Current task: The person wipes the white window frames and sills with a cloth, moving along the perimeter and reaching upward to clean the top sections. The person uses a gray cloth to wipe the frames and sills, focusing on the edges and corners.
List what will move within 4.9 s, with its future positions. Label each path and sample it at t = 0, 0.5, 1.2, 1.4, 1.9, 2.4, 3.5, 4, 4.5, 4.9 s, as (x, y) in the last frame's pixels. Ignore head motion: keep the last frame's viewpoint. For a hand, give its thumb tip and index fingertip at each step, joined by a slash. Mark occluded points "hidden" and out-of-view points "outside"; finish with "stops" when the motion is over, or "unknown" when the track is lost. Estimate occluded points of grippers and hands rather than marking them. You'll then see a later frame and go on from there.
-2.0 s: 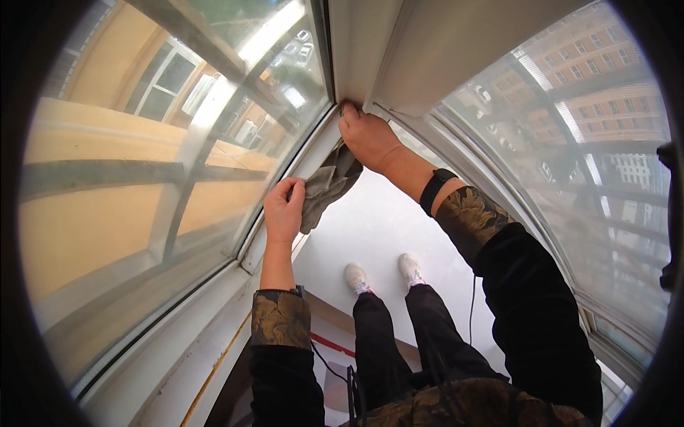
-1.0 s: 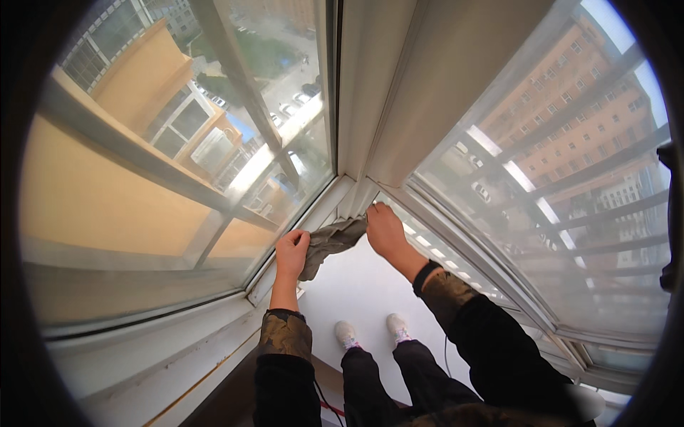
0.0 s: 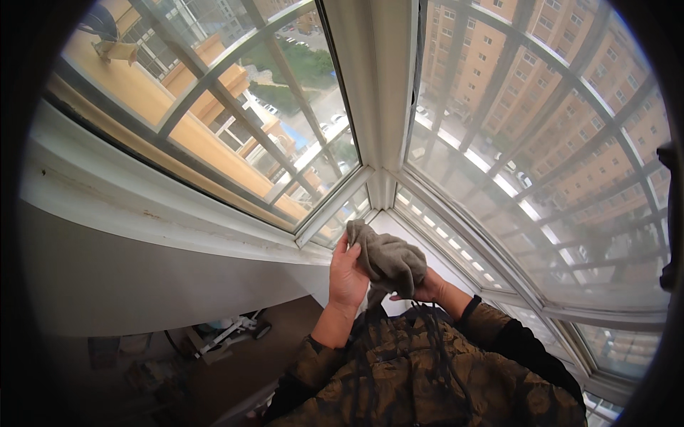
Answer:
gray cloth: (389, 259) (376, 221) (341, 142) (319, 109) (319, 127) (323, 93) hidden hidden hidden hidden
left hand: (356, 245)/(356, 224) (331, 264)/(332, 252) (288, 275)/(290, 268) (280, 271)/(284, 265) (273, 282)/(278, 275) (278, 282)/(286, 269) (269, 275)/(270, 263) (276, 271)/(278, 257) (283, 267)/(287, 257) (286, 261)/(291, 251)
right hand: (409, 254)/(386, 262) (404, 202)/(392, 201) (336, 133)/(340, 138) (314, 111)/(318, 108) (308, 127)/(317, 125) (290, 121)/(300, 94) unknown

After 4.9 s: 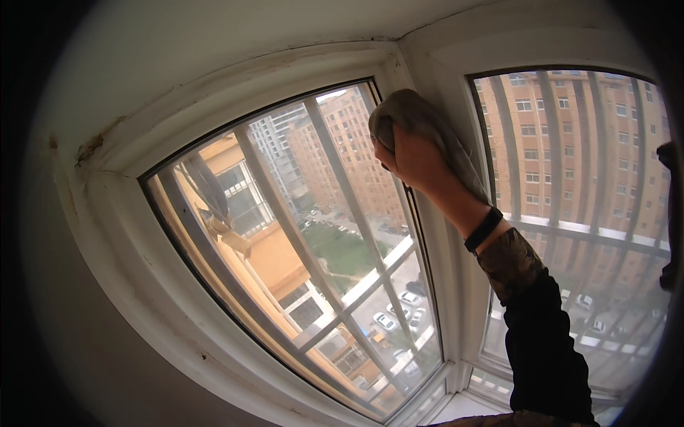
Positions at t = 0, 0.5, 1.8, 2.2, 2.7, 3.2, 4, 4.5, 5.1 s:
gray cloth: (419, 123) (419, 101) (237, 185) (233, 252) (337, 393) (314, 379) (261, 336) (251, 332) (261, 331)
right hand: (365, 134)/(385, 111) (372, 118)/(379, 100) (163, 220)/(163, 199) (149, 265)/(140, 235) outside/(307, 423) (288, 413)/(282, 403) (245, 372)/(228, 360) (243, 382)/(238, 384) (238, 363)/(222, 350)

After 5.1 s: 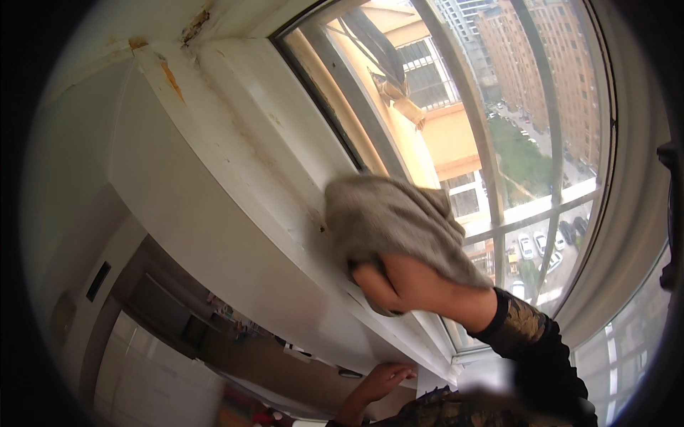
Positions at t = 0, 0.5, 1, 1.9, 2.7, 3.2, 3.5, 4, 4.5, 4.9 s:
gray cloth: (393, 224) (349, 131) (357, 168) (290, 158) (442, 342) (442, 330) (437, 335) (430, 323) (431, 328) (403, 296)
right hand: (348, 252)/(338, 233) (319, 193)/(301, 160) (312, 190)/(300, 161) (247, 132)/(241, 115) (423, 357)/(417, 351) (426, 350)/(432, 334) (428, 341)/(438, 330) (424, 334)/(431, 321) (424, 333)/(433, 321) (399, 295)/(410, 280)

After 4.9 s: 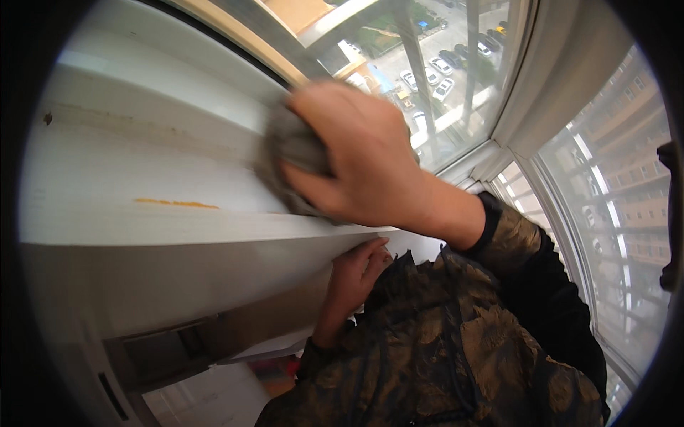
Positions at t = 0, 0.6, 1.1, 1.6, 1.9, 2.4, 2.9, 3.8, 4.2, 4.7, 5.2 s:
gray cloth: (296, 149) (352, 166) (397, 195) (428, 214) (446, 228) (437, 244) (425, 239) (408, 229) stops
left hand: (381, 252)/(383, 240) (379, 251)/(384, 240) (376, 252)/(382, 240) (384, 257)/(390, 245) (430, 248)/(419, 219) (419, 249)/(425, 235) (406, 248)/(411, 239) (399, 242)/(401, 234) stops
right hand: (290, 153)/(292, 114) (342, 178)/(346, 150) (394, 207)/(392, 189) (430, 199)/(428, 195) (456, 209)/(446, 211) (447, 223)/(434, 230) (428, 220)/(422, 221) (398, 205)/(399, 205) stops

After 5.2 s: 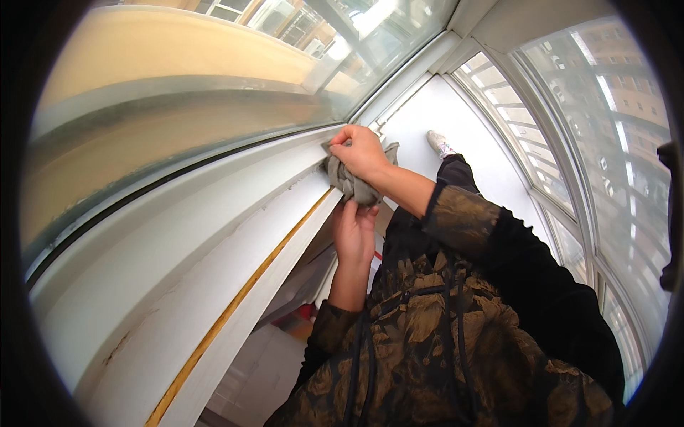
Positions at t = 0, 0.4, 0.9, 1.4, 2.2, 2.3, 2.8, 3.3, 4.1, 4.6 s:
gray cloth: (354, 177) (352, 177) (345, 181) (361, 173) (366, 177) (365, 177) (363, 177) (369, 178) (353, 154) (333, 161)
left hand: (350, 198)/(350, 183) (348, 202)/(349, 188) (342, 210)/(345, 193) (352, 196)/(354, 187) (362, 192)/(362, 181) (363, 191)/(362, 180) (362, 188)/(359, 179) (358, 189)/(359, 184) (341, 212)/(339, 195) (325, 237)/(341, 208)
right hand: (331, 148)/(334, 147) (330, 150)/(332, 148) (324, 156)/(326, 154) (338, 143)/(342, 143) (332, 160)/(341, 146) (333, 160)/(341, 145) (333, 160)/(341, 148) (352, 145)/(353, 141) (314, 163)/(315, 162) (277, 216)/(280, 212)

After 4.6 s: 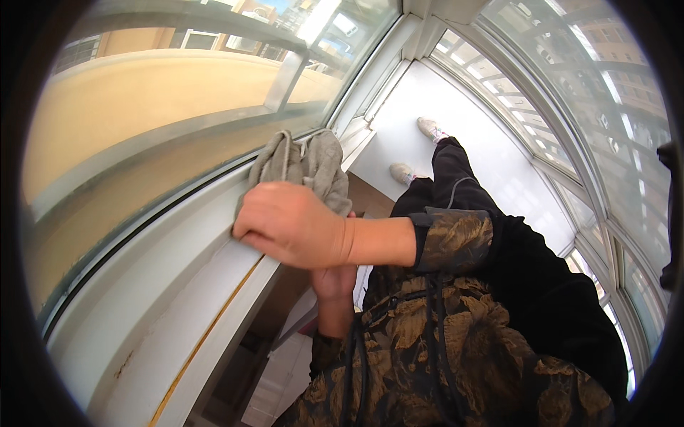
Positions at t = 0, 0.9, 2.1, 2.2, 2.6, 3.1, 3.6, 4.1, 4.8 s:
gray cloth: (302, 171) (356, 136) (364, 137) (363, 136) (371, 139) (370, 106) (357, 124) (375, 98) (361, 121)
left hand: (312, 242)/(324, 212) (361, 167)/(365, 159) (367, 165)/(371, 159) (367, 166)/(371, 159) (378, 153)/(383, 147) (365, 127)/(370, 123) (346, 144)/(351, 137) (368, 120)/(371, 114) (359, 167)/(363, 160)
right hand: (255, 232)/(256, 228) (345, 137)/(342, 133) (343, 143)/(344, 140) (343, 143)/(344, 140) (363, 121)/(362, 118) (364, 88)/(365, 85) (349, 122)/(351, 119) (370, 90)/(372, 88) (338, 140)/(339, 138)

